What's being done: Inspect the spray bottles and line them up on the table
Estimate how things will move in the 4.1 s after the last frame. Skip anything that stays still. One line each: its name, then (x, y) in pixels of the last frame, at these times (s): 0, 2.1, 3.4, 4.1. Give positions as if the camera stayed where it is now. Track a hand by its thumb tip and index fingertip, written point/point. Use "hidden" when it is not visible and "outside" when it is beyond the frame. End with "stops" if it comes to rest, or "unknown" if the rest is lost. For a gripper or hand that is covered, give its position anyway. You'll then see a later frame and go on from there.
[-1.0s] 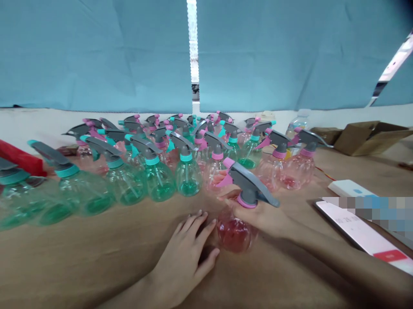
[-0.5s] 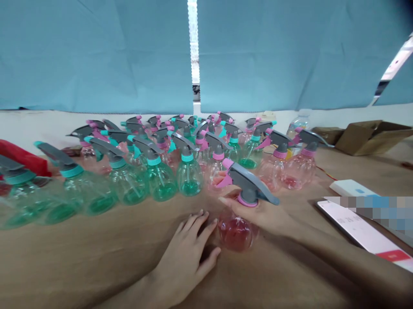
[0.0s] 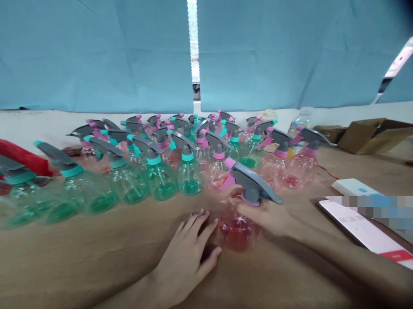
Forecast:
right hand: (233, 201)/(230, 199) (233, 199)/(225, 193) (236, 203)/(235, 199) (232, 196)/(231, 184)

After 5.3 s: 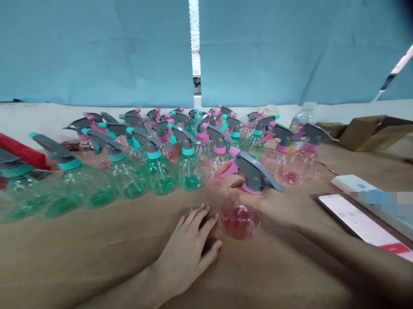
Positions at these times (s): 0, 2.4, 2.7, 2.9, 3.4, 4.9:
right hand: (235, 192)/(235, 192) (230, 190)/(230, 190) (232, 194)/(228, 188) (236, 196)/(225, 177) (237, 199)/(226, 186) (224, 203)/(226, 193)

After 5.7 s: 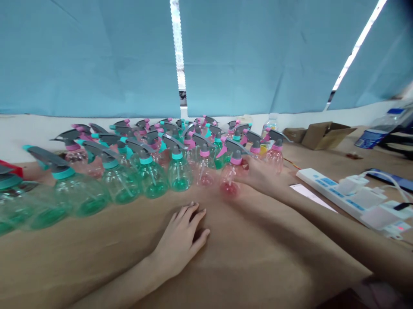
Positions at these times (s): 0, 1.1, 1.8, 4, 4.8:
pink spray bottle with grey head: (233, 173) (230, 159) stops
pink spray bottle with grey head: (254, 153) (254, 153) (256, 157) (220, 198) (221, 200)
left hand: (206, 230)/(205, 214) (206, 229)/(206, 210) (239, 204)/(241, 195) (209, 259)/(206, 215) (209, 250)/(207, 217)
right hand: (235, 176)/(240, 168) (245, 161)/(247, 160) (250, 157)/(256, 156) (212, 194)/(211, 199) (209, 193)/(211, 190)

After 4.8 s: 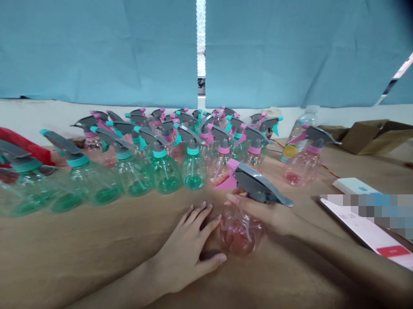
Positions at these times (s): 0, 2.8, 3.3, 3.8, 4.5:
right hand: (230, 199)/(232, 194) (228, 198)/(216, 176) (230, 200)/(218, 177) stops

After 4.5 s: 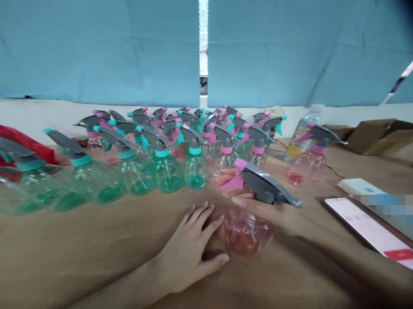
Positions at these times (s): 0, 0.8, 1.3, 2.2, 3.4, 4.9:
right hand: (233, 200)/(220, 180) (234, 199)/(229, 206) (232, 204)/(233, 208) (229, 203)/(224, 196) stops

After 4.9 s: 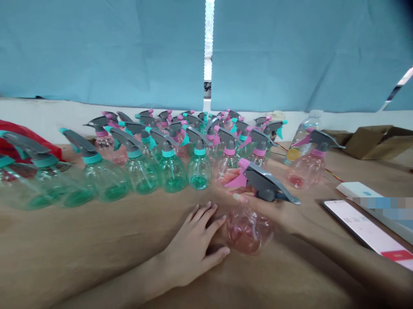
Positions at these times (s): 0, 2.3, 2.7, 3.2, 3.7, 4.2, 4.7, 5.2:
pink spray bottle with grey head: (256, 212) hidden (273, 213) (295, 173) (284, 161) stops
pink spray bottle with grey head: (310, 163) (310, 163) (310, 163) (310, 163) (310, 163) (310, 163) (308, 156) (331, 180)
left hand: (229, 254)/(226, 222) (227, 247)/(226, 218) (233, 240)/(230, 215) (257, 234)/(256, 212) (273, 230)/(271, 208) (289, 229)/(286, 209) (293, 226)/(298, 213) (290, 231)/(292, 204)

